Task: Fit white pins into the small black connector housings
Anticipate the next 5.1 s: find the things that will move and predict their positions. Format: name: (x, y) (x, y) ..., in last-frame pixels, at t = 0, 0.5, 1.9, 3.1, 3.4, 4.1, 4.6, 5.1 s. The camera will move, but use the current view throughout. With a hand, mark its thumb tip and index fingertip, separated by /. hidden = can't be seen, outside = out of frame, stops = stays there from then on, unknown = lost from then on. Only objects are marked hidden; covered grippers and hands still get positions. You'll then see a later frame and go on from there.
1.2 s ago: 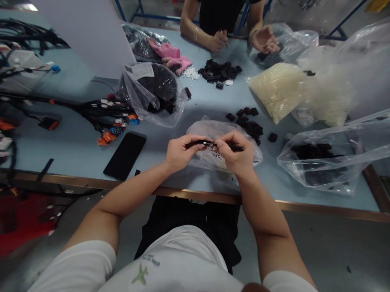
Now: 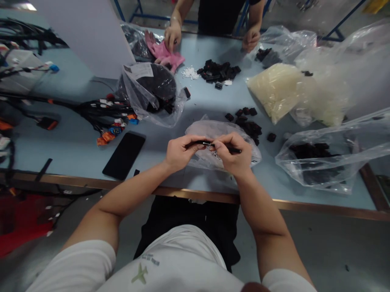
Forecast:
thin black pen-like tool: (228, 148) (224, 152) (235, 149) (228, 144) (226, 143) (222, 147) (223, 145) (221, 144)
small black connector housing: hidden hidden hidden (180, 114) (199, 131) (203, 139) (204, 141) (207, 145)
left hand: (205, 145)/(207, 138) (205, 145)/(207, 140) (164, 121)/(170, 106) (179, 116)/(181, 110) (201, 133)/(199, 124) (208, 143)/(207, 136) (207, 142)/(207, 136) (207, 147)/(212, 142)
right hand: (215, 143)/(215, 147) (213, 147)/(212, 152) (222, 139)/(223, 151) (215, 149)/(213, 150) (217, 142)/(214, 142) (212, 141)/(207, 143) (209, 142)/(209, 143) (206, 149)/(206, 146)

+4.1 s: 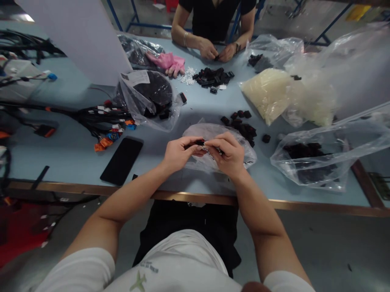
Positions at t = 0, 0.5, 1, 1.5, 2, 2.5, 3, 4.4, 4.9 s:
right hand: (208, 144)/(203, 146) (206, 145)/(206, 146) (202, 152)/(203, 149) (214, 154)/(212, 152) (214, 149)/(212, 151) (209, 148)/(207, 150) (209, 149)/(206, 151) (209, 148)/(206, 148) (208, 148)/(202, 149)

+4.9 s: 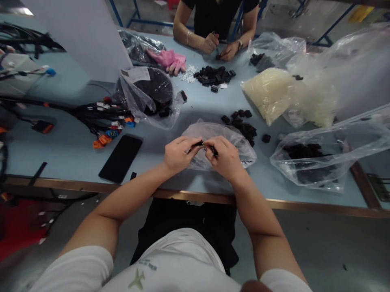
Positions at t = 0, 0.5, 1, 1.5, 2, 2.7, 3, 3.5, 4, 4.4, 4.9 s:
thin black pen-like tool: (213, 151) (216, 152) (214, 150) (215, 149) (214, 149) (216, 148) (217, 143) (216, 143) (215, 143) (226, 146) (227, 143)
right hand: (208, 146)/(201, 148) (209, 147)/(200, 143) (206, 144)/(201, 142) (207, 144)/(203, 146) (208, 146)/(204, 146) (207, 144)/(205, 146) (203, 143)/(206, 140) (204, 144)/(203, 139) (202, 143)/(202, 140) (236, 124)/(220, 139) (213, 141)/(215, 142)

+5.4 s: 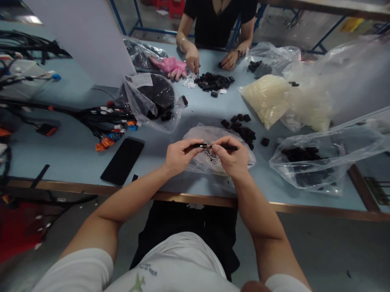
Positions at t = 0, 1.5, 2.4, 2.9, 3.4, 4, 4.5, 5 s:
thin black pen-like tool: (225, 148) (223, 148) (225, 150) (225, 152) (226, 153) (216, 152) (255, 133) hidden
left hand: (203, 149)/(204, 141) (203, 149)/(203, 142) (203, 149)/(204, 142) (204, 151)/(205, 144) (205, 151)/(205, 145) (204, 150)/(203, 142) (167, 122)/(171, 114) (164, 125)/(169, 122)
right hand: (212, 145)/(213, 147) (209, 147)/(210, 148) (211, 148)/(211, 150) (211, 150)/(211, 152) (212, 151)/(212, 151) (207, 148)/(202, 143) (246, 127)/(246, 125) (215, 150)/(207, 149)

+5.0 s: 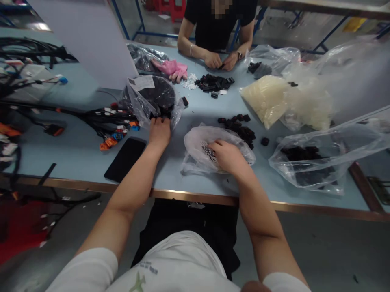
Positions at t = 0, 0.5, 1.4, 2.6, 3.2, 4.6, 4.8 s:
small black connector housing: hidden (195, 138) (202, 145) (202, 147) (204, 148) (200, 145) (201, 144)
left hand: (165, 126)/(170, 122) (196, 137)/(197, 131) (205, 149)/(202, 140) (203, 149)/(205, 141) (201, 150)/(206, 144) (199, 147)/(201, 141) (198, 147)/(201, 141)
right hand: (215, 150)/(207, 149) (210, 155)/(207, 158) (209, 146)/(207, 150) (208, 148)/(203, 150) (202, 150)/(203, 144) (214, 149)/(211, 149) (215, 144)/(212, 147)

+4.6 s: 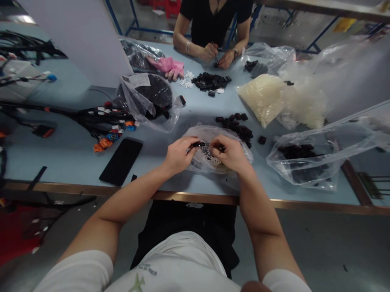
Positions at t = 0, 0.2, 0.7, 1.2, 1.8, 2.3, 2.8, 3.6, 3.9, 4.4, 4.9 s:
thin black pen-like tool: (220, 148) (222, 146) (224, 145) (220, 147) (215, 154) (212, 158) (231, 147) (226, 149) stops
right hand: (213, 148)/(210, 149) (213, 144)/(210, 146) (215, 141)/(210, 141) (210, 143)/(206, 144) (207, 147)/(200, 147) (205, 150)/(196, 145) (227, 140)/(217, 146) (213, 144)/(215, 150) (212, 144)/(215, 151) (213, 146)/(211, 150) (211, 145)/(209, 150)

